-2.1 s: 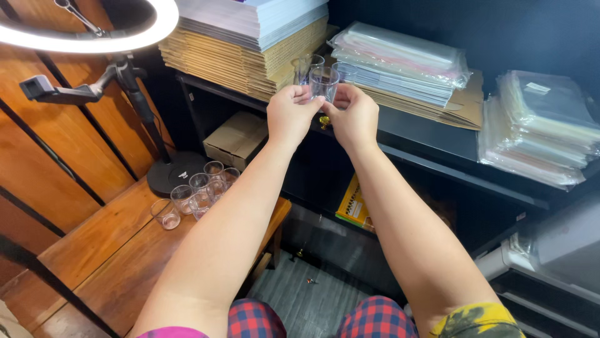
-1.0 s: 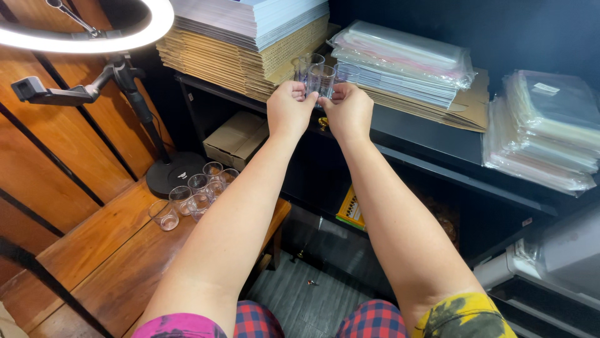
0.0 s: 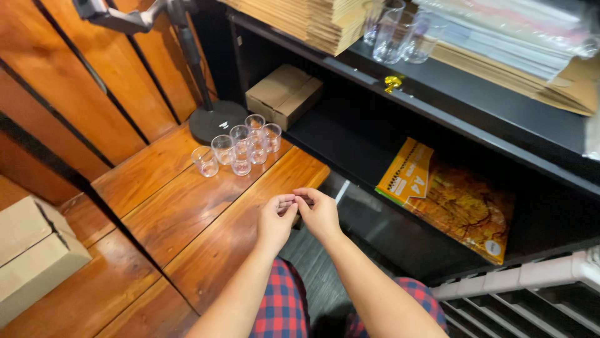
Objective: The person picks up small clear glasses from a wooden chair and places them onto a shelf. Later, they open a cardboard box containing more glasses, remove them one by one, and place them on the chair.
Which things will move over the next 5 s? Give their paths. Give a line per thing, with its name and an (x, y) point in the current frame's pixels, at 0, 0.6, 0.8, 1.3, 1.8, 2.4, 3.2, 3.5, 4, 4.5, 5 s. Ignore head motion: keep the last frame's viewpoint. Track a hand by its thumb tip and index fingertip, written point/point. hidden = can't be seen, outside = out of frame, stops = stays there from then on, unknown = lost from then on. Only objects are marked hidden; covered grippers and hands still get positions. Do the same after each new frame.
small clear glass: (241, 160) (241, 160) (241, 160) (241, 167) (248, 176) (305, 161) (478, 58) (478, 46) (467, 45) (467, 46) (463, 56)
left hand: (296, 204)/(293, 195) (251, 189)/(248, 183) (241, 181)/(232, 171) (246, 181)/(232, 170) (250, 187)/(237, 177) (308, 177)/(292, 161) (474, 76)/(455, 56) (473, 65)/(459, 48) (463, 60)/(450, 46) (462, 60)/(447, 47) (399, 147)/(397, 132)
right hand: (297, 197)/(294, 191) (266, 198)/(267, 188) (252, 191)/(259, 169) (246, 186)/(255, 170) (249, 192)/(256, 169) (301, 180)/(317, 156) (461, 79)/(495, 59) (461, 67)/(493, 47) (459, 68)/(483, 50) (461, 67)/(484, 53) (439, 128)/(451, 107)

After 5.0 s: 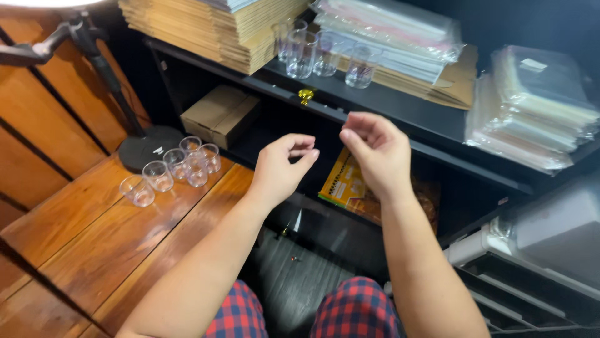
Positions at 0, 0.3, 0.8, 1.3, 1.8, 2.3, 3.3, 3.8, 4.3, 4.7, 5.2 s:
small clear glass: (196, 171) (196, 171) (196, 171) (196, 171) (196, 171) (197, 178) (293, 127) (339, 72) stops
left hand: (314, 153)/(312, 140) (274, 206)/(275, 195) (230, 232)/(229, 225) (206, 204)/(204, 199) (197, 185)/(186, 177) (200, 190)/(187, 180) (297, 145)/(277, 131) (344, 80)/(325, 69) (344, 76)/(327, 68) (342, 77)/(328, 69) (340, 80)/(327, 69)
right hand: (343, 133)/(351, 113) (273, 198)/(276, 186) (225, 228)/(224, 221) (207, 205)/(207, 196) (199, 193)/(207, 174) (198, 192)/(208, 171) (289, 147)/(305, 128) (338, 81)/(358, 71) (338, 77)/(357, 68) (340, 83)/(358, 68) (343, 82)/(363, 71)

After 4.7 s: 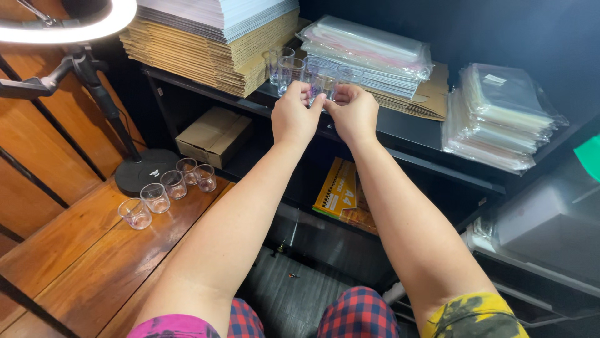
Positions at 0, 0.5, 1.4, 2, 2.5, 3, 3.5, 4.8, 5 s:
small clear glass: (135, 213) (135, 213) (135, 213) (135, 213) (135, 213) (137, 209) (145, 219) (361, 119) (383, 98)
left hand: (323, 96)/(310, 90) (322, 99)/(309, 90) (252, 241)/(250, 232) (205, 259)/(203, 250) (128, 228)/(121, 219) (140, 226)/(125, 210) (149, 232)/(134, 222) (356, 129)/(344, 117) (375, 113)/(367, 102)
right hand: (322, 102)/(337, 88) (325, 101)/(342, 91) (252, 234)/(251, 227) (201, 252)/(199, 245) (160, 236)/(165, 215) (138, 238)/(152, 206) (146, 236)/(155, 214) (351, 132)/(373, 113) (374, 115)/(395, 99)

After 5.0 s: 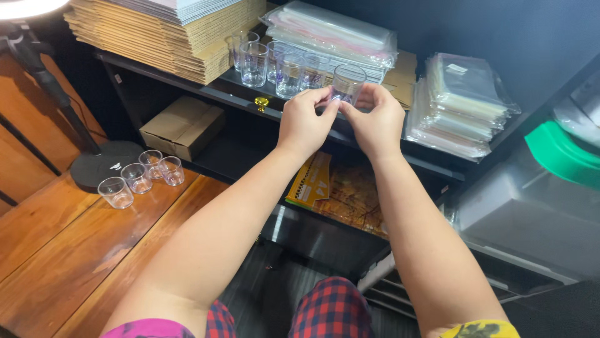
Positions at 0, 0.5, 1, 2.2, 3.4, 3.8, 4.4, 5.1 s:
small clear glass: (172, 171) (172, 171) (172, 171) (172, 171) (176, 176) (187, 184) (275, 136) (324, 85)
left hand: (338, 101)/(331, 89) (342, 104)/(334, 84) (342, 107)/(334, 84) (219, 227)/(216, 202) (180, 188)/(165, 178) (189, 204)/(170, 185) (269, 168)/(252, 135) (317, 108)/(311, 87)
right hand: (338, 103)/(358, 88) (342, 98)/(360, 84) (344, 98)/(361, 83) (215, 215)/(215, 203) (175, 186)/(182, 171) (181, 197)/(193, 179) (268, 157)/(286, 135) (320, 102)/(339, 89)

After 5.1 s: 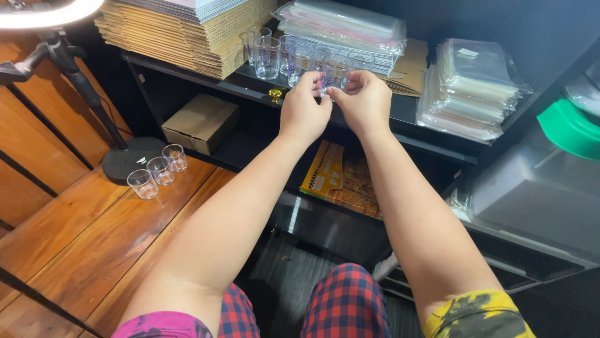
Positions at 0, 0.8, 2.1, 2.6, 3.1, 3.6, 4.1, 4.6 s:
left hand: (328, 97)/(322, 77) (329, 103)/(323, 80) (259, 261)/(271, 263) (262, 242)/(270, 268) (267, 247)/(276, 249) (260, 254)/(271, 252) (144, 223)/(149, 210) (122, 199)/(115, 189)
right hand: (330, 92)/(348, 78) (333, 89)/(350, 80) (279, 260)/(262, 243) (283, 243)/(279, 259) (279, 247)/(272, 244) (289, 250)/(279, 250) (225, 209)/(213, 205) (167, 188)/(165, 179)

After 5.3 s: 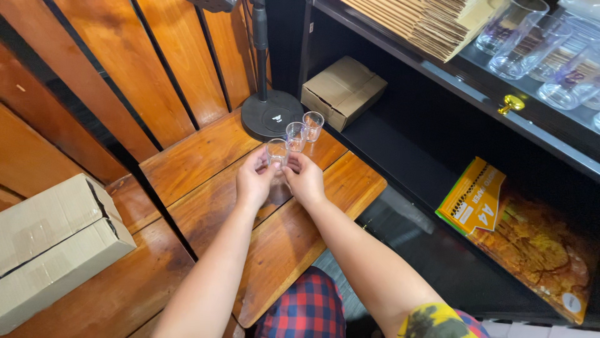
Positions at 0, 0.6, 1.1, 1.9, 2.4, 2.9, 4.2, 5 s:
small clear glass: (277, 154) (373, 170) outside outside outside outside outside hidden
left hand: (280, 165)/(267, 147) (377, 189)/(357, 164) outside outside outside outside (325, 240)/(326, 222) (294, 147)/(287, 134)
right hand: (282, 166)/(289, 151) (377, 190)/(388, 173) outside outside outside outside (328, 240)/(328, 227) (296, 160)/(312, 142)

